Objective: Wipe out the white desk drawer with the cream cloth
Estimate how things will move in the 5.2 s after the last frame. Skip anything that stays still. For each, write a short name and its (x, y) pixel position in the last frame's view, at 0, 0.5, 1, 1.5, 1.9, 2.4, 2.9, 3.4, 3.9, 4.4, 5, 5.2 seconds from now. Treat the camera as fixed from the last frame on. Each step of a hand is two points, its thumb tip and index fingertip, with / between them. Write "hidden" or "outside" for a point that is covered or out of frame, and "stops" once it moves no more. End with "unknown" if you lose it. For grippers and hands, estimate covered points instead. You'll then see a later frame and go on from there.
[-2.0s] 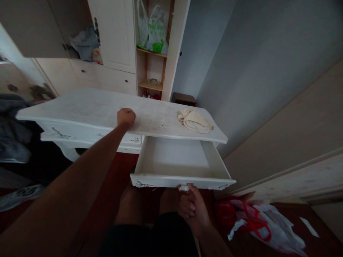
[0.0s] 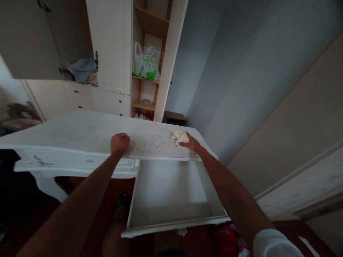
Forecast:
cream cloth: hidden (191, 151) (183, 170) (176, 187) (191, 182) (164, 172) (150, 179) (151, 208) (196, 206) (187, 171) (190, 176) (197, 189)

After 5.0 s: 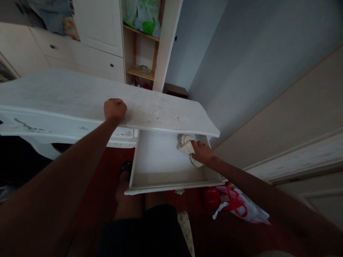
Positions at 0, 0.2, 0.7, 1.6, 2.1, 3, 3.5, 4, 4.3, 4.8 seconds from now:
cream cloth: (189, 148) (195, 159) (184, 146) (148, 173) (162, 179) (188, 153) (147, 154) (158, 170) (148, 155) (139, 176)
right hand: (192, 153)/(192, 144) (192, 157)/(197, 151) (184, 136)/(189, 137) (147, 177)/(137, 167) (163, 186)/(157, 183) (188, 144)/(189, 141) (144, 146)/(144, 137) (157, 166)/(153, 164) (149, 147)/(143, 137) (140, 197)/(130, 189)

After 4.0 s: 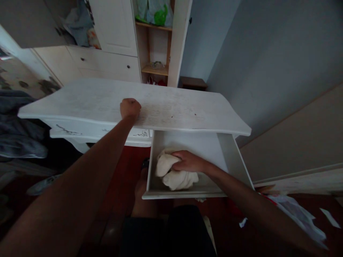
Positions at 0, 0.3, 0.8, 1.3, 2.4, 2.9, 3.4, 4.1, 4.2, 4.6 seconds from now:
cream cloth: (175, 173) (164, 157) (155, 181) (238, 182) (234, 108) (197, 111) (204, 112) stops
right hand: (173, 169)/(169, 167) (165, 150)/(157, 139) (156, 204)/(146, 194) (248, 202)/(232, 181) (250, 97)/(245, 88) (202, 115)/(200, 103) unknown

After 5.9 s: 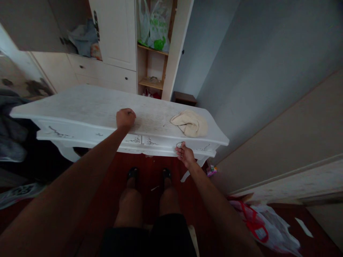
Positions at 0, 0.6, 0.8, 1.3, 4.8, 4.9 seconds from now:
cream cloth: (190, 124) (190, 124) (190, 124) (190, 124) (156, 149) (162, 150)
left hand: (131, 116)/(136, 117) (131, 117)/(135, 117) (132, 116)/(135, 117) (137, 116)/(139, 118) (149, 138)/(147, 140) (156, 142)/(151, 142)
right hand: (181, 142)/(178, 147) (185, 148)/(191, 156) (207, 121)/(207, 126) (211, 125)/(209, 129) stops

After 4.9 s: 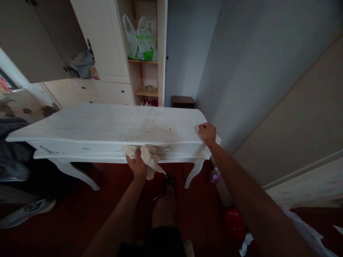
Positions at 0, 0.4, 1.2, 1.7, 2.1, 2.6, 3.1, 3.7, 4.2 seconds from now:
cream cloth: (147, 158) (176, 161) (204, 168) (149, 88) (160, 125) (158, 124) stops
left hand: (139, 150)/(136, 150) (170, 153)/(168, 153) (203, 163)/(199, 156) (152, 98)/(144, 89) (166, 124)/(162, 116) (127, 124)/(129, 125) (126, 124)/(130, 124) (126, 123)/(129, 124) (120, 122)/(123, 122)

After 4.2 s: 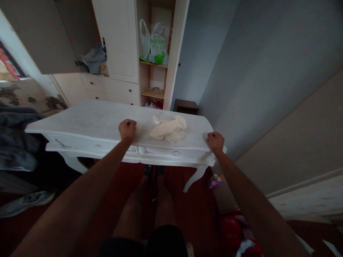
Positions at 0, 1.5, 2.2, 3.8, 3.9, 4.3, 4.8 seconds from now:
cream cloth: (169, 128) (169, 128) (169, 128) (169, 128) (169, 128) (173, 131) (175, 144)
white desk drawer: (175, 153) (175, 154) (175, 155) (175, 184) stops
left hand: (133, 124)/(136, 124) (176, 153)/(181, 155) (176, 154)/(180, 157) (168, 215)/(176, 214) unknown

